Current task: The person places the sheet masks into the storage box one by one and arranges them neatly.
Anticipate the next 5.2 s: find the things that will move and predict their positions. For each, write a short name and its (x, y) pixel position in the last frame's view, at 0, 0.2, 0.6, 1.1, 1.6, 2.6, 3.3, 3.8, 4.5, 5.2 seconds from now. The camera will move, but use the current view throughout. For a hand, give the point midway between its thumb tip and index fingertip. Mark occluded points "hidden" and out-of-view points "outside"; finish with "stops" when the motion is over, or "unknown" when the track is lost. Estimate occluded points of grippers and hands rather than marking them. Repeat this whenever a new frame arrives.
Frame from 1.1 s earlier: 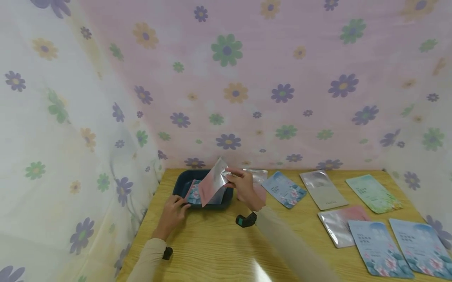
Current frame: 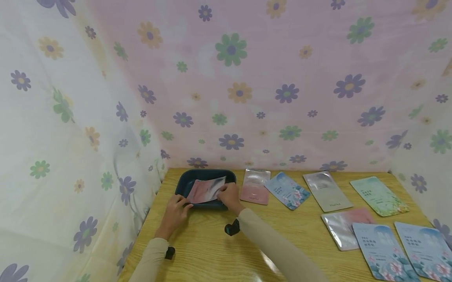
right hand: (223, 193) (223, 194) (227, 197) (224, 196) (244, 190) (276, 183) (300, 187) (311, 189) (308, 193) (304, 195)

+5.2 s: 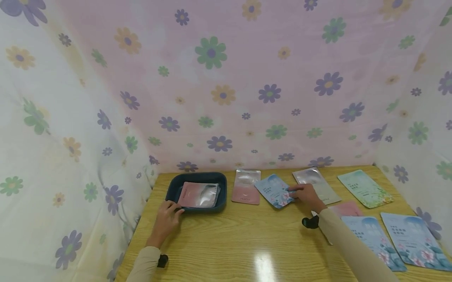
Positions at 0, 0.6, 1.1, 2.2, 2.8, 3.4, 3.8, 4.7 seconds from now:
blue floral sheet mask packet: (275, 191) (276, 191) (277, 190) (268, 184) (253, 182) (239, 181) (231, 181) (208, 186)
right hand: (294, 192) (295, 193) (297, 191) (289, 185) (275, 181) (261, 179) (252, 179) (227, 181)

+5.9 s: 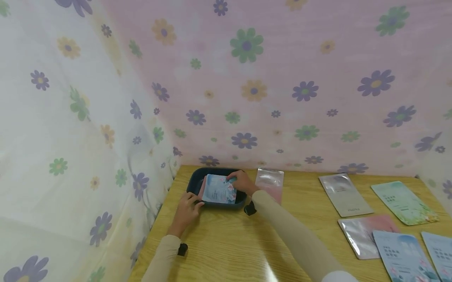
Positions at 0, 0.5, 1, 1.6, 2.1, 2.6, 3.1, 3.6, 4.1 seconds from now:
right hand: (235, 183) (235, 180) (241, 176) (260, 181) (286, 192) (318, 205) (353, 222) (389, 233) (416, 249)

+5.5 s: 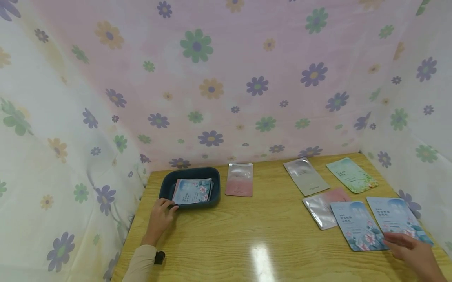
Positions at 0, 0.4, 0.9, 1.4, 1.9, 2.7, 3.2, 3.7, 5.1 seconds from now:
blue floral sheet mask packet: (358, 226) (358, 226) (356, 224) (353, 223) (351, 222) (344, 212) (328, 206) (313, 205) (274, 195)

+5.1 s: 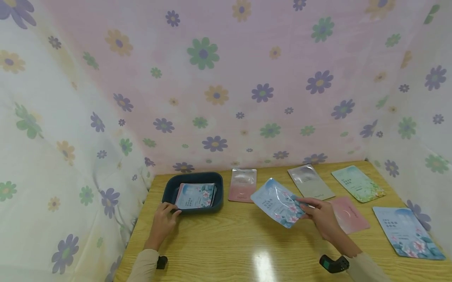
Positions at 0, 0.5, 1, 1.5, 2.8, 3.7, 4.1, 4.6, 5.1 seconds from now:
blue floral sheet mask packet: (278, 202) (263, 197) (248, 193) (232, 189) (197, 191) stops
right hand: (303, 203) (286, 195) (271, 190) (254, 185) (213, 182) (212, 187) (214, 185) (221, 177) (238, 174)

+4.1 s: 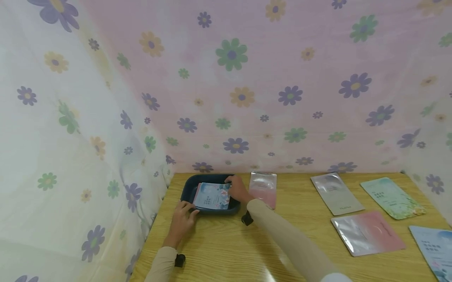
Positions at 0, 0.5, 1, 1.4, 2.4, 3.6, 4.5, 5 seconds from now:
right hand: (232, 187) (240, 180) (258, 178) (269, 182) (280, 201) (278, 205) (276, 204) (276, 201)

